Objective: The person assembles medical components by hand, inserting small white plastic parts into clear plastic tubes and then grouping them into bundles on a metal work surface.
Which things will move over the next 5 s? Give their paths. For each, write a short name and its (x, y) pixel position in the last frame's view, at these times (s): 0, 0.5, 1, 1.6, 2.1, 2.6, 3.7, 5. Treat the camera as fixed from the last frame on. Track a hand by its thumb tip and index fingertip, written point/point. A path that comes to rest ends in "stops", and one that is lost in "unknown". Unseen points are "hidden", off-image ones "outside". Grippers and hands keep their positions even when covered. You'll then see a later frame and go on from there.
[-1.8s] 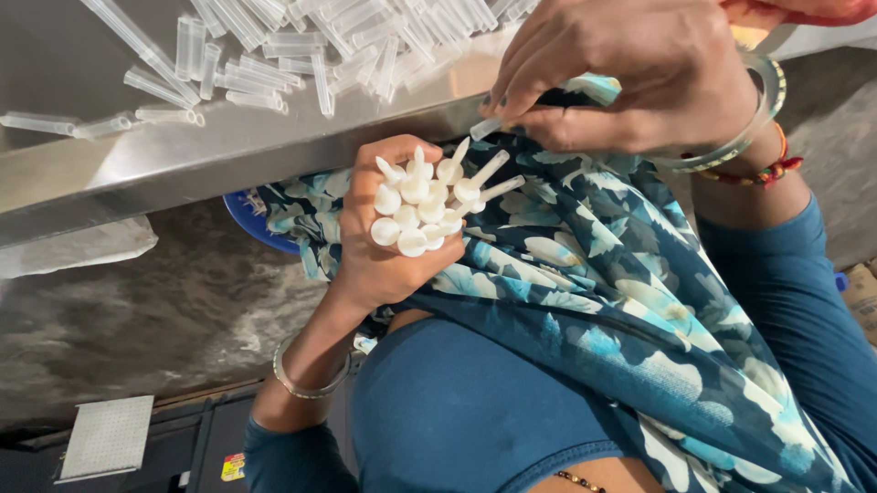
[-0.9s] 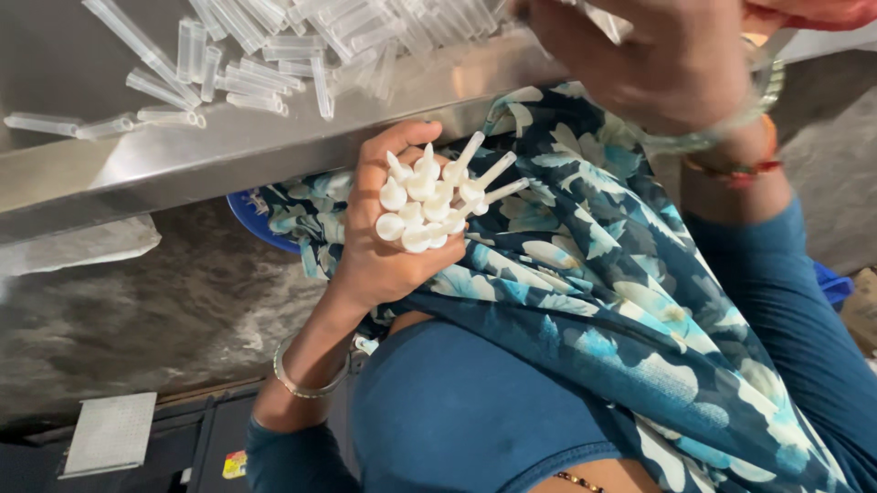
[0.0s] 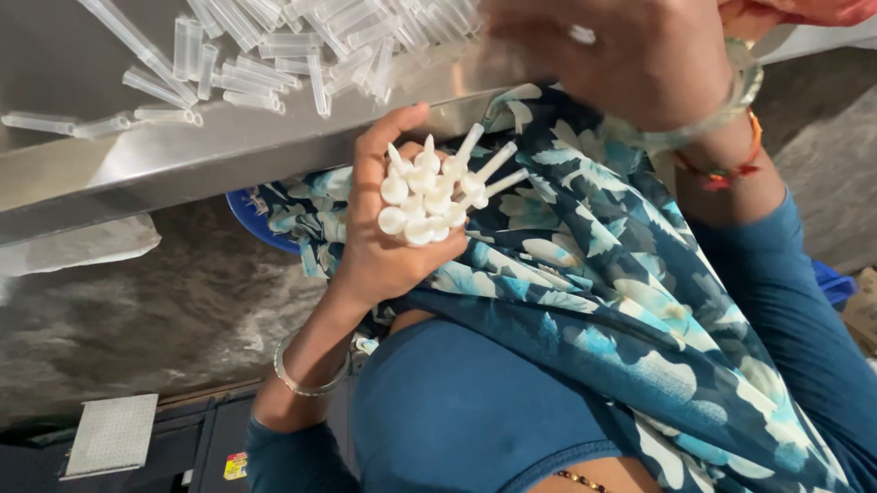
bundle of white nozzle droppers: (426, 196) (415, 194) (428, 204) (409, 190) (411, 190) (409, 190) (411, 191) (414, 199)
short clear plastic tube: (469, 142) (456, 137) (454, 134) (451, 131) (451, 131) (451, 131) (453, 133) (461, 147)
left hand: (463, 232)/(417, 121) (458, 225)/(404, 119) (463, 229)/(417, 123) (452, 222)/(393, 113) (454, 219)/(395, 114) (453, 221)/(396, 114) (456, 221)/(398, 115) (455, 227)/(397, 105)
right hand: (511, 79)/(509, 62) (546, 148)/(530, 129) (494, 229)/(478, 202) (545, 9)/(536, 7) (515, 11)/outside (526, 13)/(514, 1) (508, 46)/(490, 25) (493, 79)/(465, 73)

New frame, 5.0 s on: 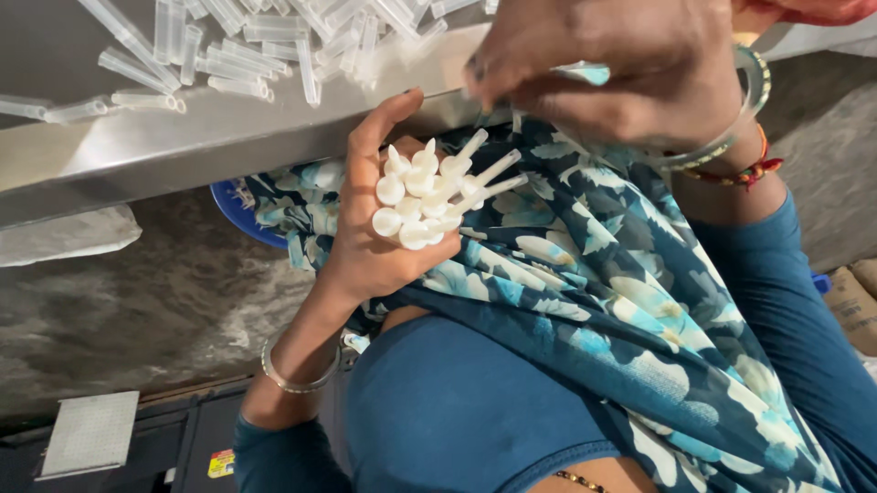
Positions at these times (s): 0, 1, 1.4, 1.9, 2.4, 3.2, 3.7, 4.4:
bundle of white nozzle droppers: (421, 197) (440, 200) (453, 202) (450, 201) (449, 196) (448, 190) (461, 185) (458, 199)
left hand: (460, 228)/(409, 101) (466, 233)/(417, 94) (476, 235)/(431, 92) (480, 227)/(425, 93) (476, 226)/(420, 93) (469, 229)/(417, 84) (480, 225)/(433, 83) (475, 223)/(426, 86)
right hand: (514, 78)/(487, 71) (520, 67)/(502, 46) (527, 163)/(536, 138) (515, 157)/(517, 148) (515, 103)/(501, 88) unknown

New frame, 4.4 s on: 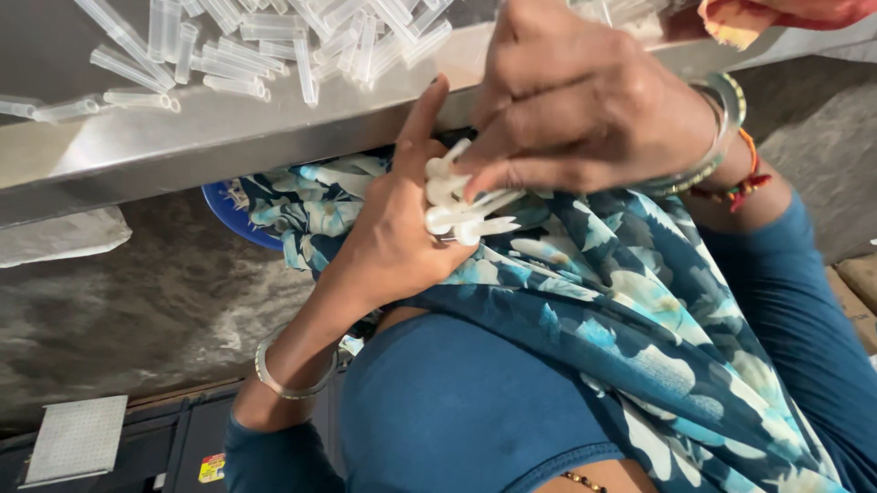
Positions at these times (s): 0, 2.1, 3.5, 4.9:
bundle of white nozzle droppers: (456, 201) (451, 179) (423, 169) (460, 175)
left hand: (473, 226)/(426, 87) (469, 217)/(416, 72) (453, 211)/(395, 66) (482, 207)/(436, 81)
right hand: (494, 194)/(477, 163) (524, 89)/(499, 66) (546, 51)/(501, 31) (546, 194)/(527, 181)

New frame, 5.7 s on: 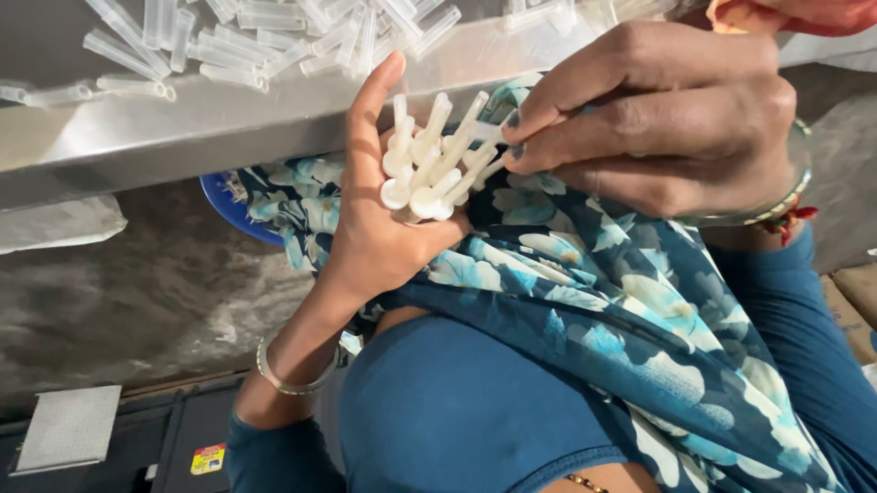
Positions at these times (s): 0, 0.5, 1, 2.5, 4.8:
bundle of white nozzle droppers: (429, 167) (439, 166) (412, 194) hidden hidden
short clear plastic tube: (486, 133) (472, 197) hidden hidden hidden
left hand: (465, 216)/(391, 67) (473, 208)/(393, 63) (474, 200)/(390, 66) (101, 346)/outside unknown
right hand: (572, 157)/(542, 153) (502, 202)/(506, 160) (588, 94)/(608, 24) (570, 43)/(578, 14) unknown

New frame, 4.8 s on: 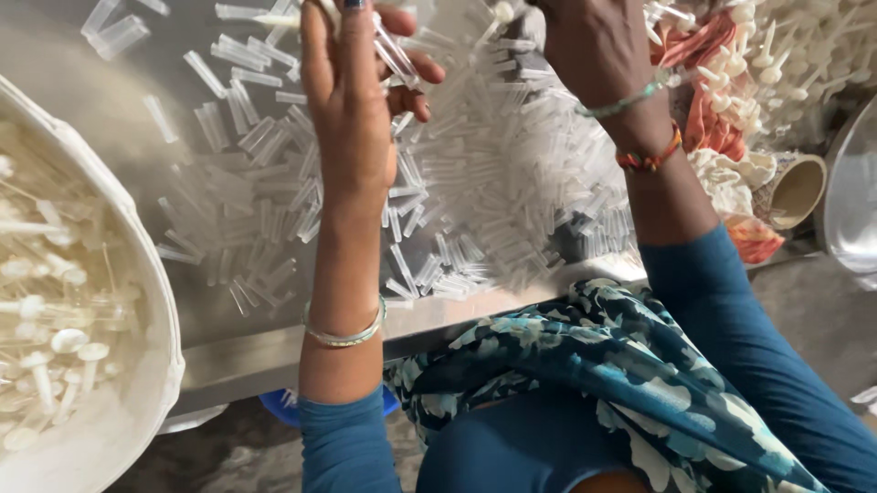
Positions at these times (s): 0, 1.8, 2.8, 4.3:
bundle of white nozzle droppers: (377, 38) (246, 19) (282, 54) (217, 27)
left hand: (357, 8)/outside outside outside outside
right hand: (553, 9)/(541, 4) outside (356, 50)/(313, 15) (361, 46)/(332, 19)

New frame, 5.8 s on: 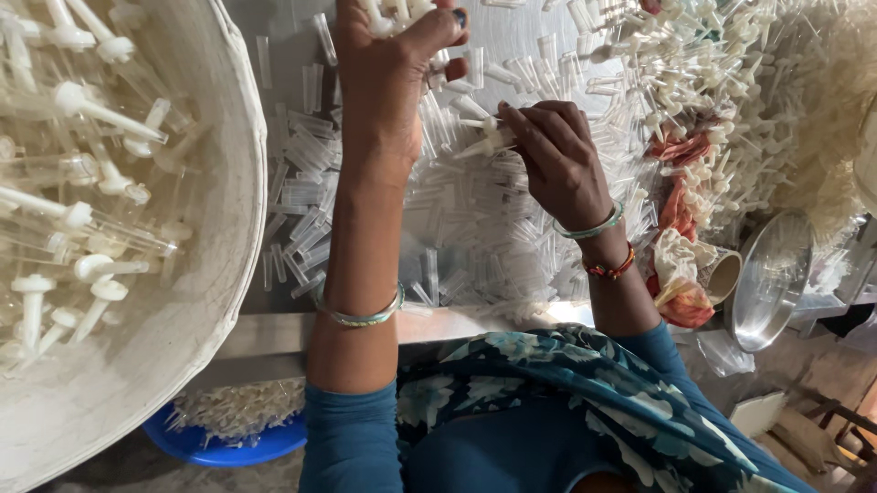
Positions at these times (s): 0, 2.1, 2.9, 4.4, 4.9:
bundle of white nozzle droppers: (400, 19) outside (446, 264) (512, 396) (506, 459)
left hand: (450, 20)/outside (478, 18)/outside (469, 294)/(449, 234) (539, 427)/(516, 372) (526, 482)/(509, 425)
right hand: (514, 142)/(504, 106) outside (558, 326)/(551, 307) (544, 436)/(560, 411) (539, 351)/(548, 348)

